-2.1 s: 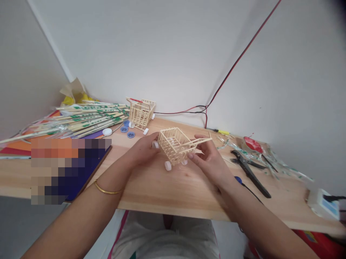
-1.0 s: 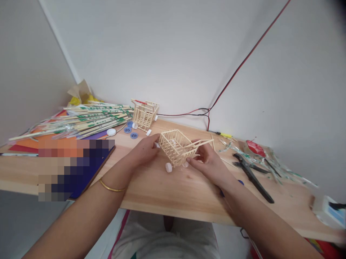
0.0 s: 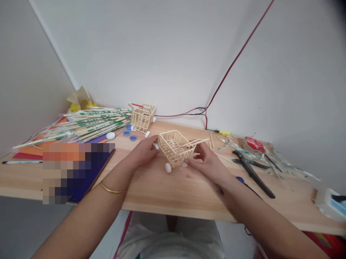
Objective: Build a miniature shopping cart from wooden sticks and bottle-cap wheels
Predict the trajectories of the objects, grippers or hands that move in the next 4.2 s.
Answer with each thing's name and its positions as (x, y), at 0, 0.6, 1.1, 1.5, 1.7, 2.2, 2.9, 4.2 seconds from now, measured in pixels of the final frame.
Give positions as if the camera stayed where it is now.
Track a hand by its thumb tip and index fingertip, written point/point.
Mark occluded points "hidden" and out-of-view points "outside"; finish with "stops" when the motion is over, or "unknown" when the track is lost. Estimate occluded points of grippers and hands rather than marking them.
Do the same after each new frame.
right hand: (186, 159)/(190, 150) (184, 160)/(186, 148) (190, 162)/(196, 144) (198, 155)/(208, 129) (198, 158)/(209, 132) (193, 165)/(198, 147) (187, 163)/(184, 149) (188, 163)/(184, 149)

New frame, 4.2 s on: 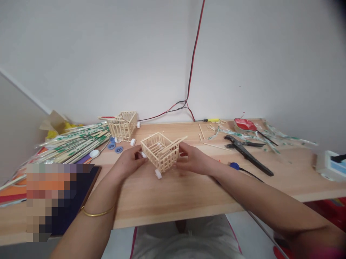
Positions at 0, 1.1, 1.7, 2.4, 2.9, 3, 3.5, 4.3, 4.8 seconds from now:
blue hot glue gun: (234, 166) (213, 167) (218, 167) (210, 171) (235, 176) (235, 176) (235, 176) (229, 169) (249, 153)
left hand: (147, 158)/(149, 153) (142, 153)/(144, 142) (161, 173)/(144, 150) (157, 181)/(147, 160) (158, 174)/(151, 153) (156, 174)/(148, 152) (151, 165)/(149, 147) (168, 163)/(144, 137) (165, 163)/(144, 140)
right hand: (174, 165)/(168, 151) (219, 170)/(210, 156) (230, 173)/(213, 159) (225, 169)/(217, 153) (179, 170)/(174, 160) (176, 173)/(170, 164) (171, 198)/(162, 176) (223, 171)/(210, 161) (224, 161)/(212, 153)

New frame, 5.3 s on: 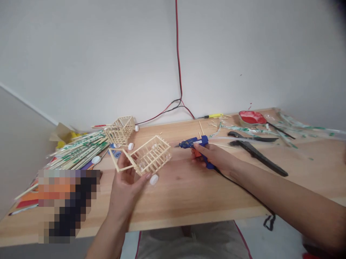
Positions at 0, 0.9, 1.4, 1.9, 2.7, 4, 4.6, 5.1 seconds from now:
wooden stick shopping cart with plain handle: (150, 156) (147, 157) (149, 159) (132, 153) (130, 150) (128, 149) stops
blue hot glue gun: (197, 145) (165, 137) (161, 138) (163, 138) (168, 139) (162, 148) (162, 146) (156, 146)
left hand: (152, 171)/(132, 147) (149, 176)/(125, 156) (151, 181)/(124, 157) (136, 165)/(111, 152) (134, 163)/(108, 150) (133, 164)/(107, 151) stops
right hand: (192, 143)/(192, 153) (173, 145)/(180, 153) (171, 146)/(183, 153) (174, 148)/(184, 153) (176, 151)/(188, 155) (170, 162)/(182, 167) (171, 158)/(180, 161) (163, 158)/(173, 163)

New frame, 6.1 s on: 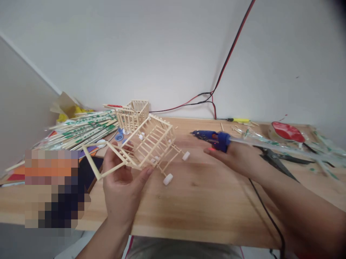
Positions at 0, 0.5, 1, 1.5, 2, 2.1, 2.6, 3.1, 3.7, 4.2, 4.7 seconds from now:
wooden stick shopping cart with plain handle: (148, 143) (172, 150) stops
blue hot glue gun: (214, 139) (225, 151) (224, 155) (221, 147) stops
left hand: (153, 165)/(120, 141) (177, 173)/(148, 140) (174, 172)/(147, 141) (176, 170)/(151, 140) stops
right hand: (205, 150)/(207, 146) (236, 159)/(234, 150) (238, 167)/(234, 146) (201, 150)/(195, 137) (194, 147)/(186, 138) (194, 147)/(186, 138) (194, 148)/(186, 140) (193, 148)/(185, 140) (195, 148)/(186, 141) (196, 148)/(189, 143) (196, 148)/(190, 144)

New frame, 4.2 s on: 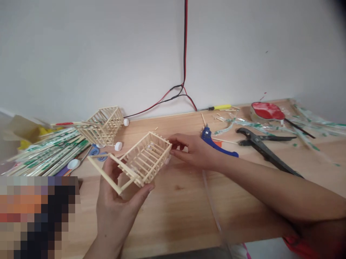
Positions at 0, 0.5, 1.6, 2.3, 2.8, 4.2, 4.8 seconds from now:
wooden stick shopping cart with plain handle: (145, 159) (144, 159) (143, 160) (141, 169) (142, 171) (170, 160) (168, 150)
right hand: (173, 151)/(165, 147) (173, 151)/(166, 148) (172, 153)/(163, 147) (182, 154)/(180, 136) (180, 185)/(175, 166) (194, 185)/(184, 174) (190, 173)/(181, 160)

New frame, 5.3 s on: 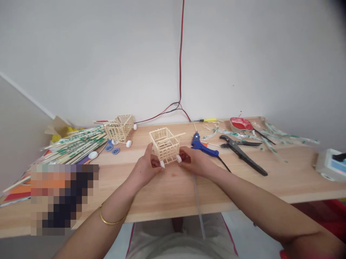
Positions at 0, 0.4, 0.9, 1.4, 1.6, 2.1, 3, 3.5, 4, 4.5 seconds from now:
wooden stick shopping cart with plain handle: (165, 145) (165, 145) (166, 140) (166, 139) (165, 138) (162, 136) (161, 133) stops
left hand: (163, 168)/(152, 143) (155, 163)/(145, 143) (152, 158)/(144, 142) (155, 154)/(145, 142) (155, 154)/(145, 142) (154, 152)/(145, 143) (149, 146)/(147, 159) (161, 155)/(158, 166) (191, 161)/(189, 167) (195, 176)/(185, 175)
right hand: (182, 163)/(176, 155) (182, 161)/(178, 155) (185, 154)/(183, 142) (172, 163)/(182, 134) (170, 162)/(181, 135) (171, 153)/(177, 130) (183, 161)/(180, 156) (182, 159)/(183, 163) (184, 158)/(186, 164) (187, 158)/(198, 165)

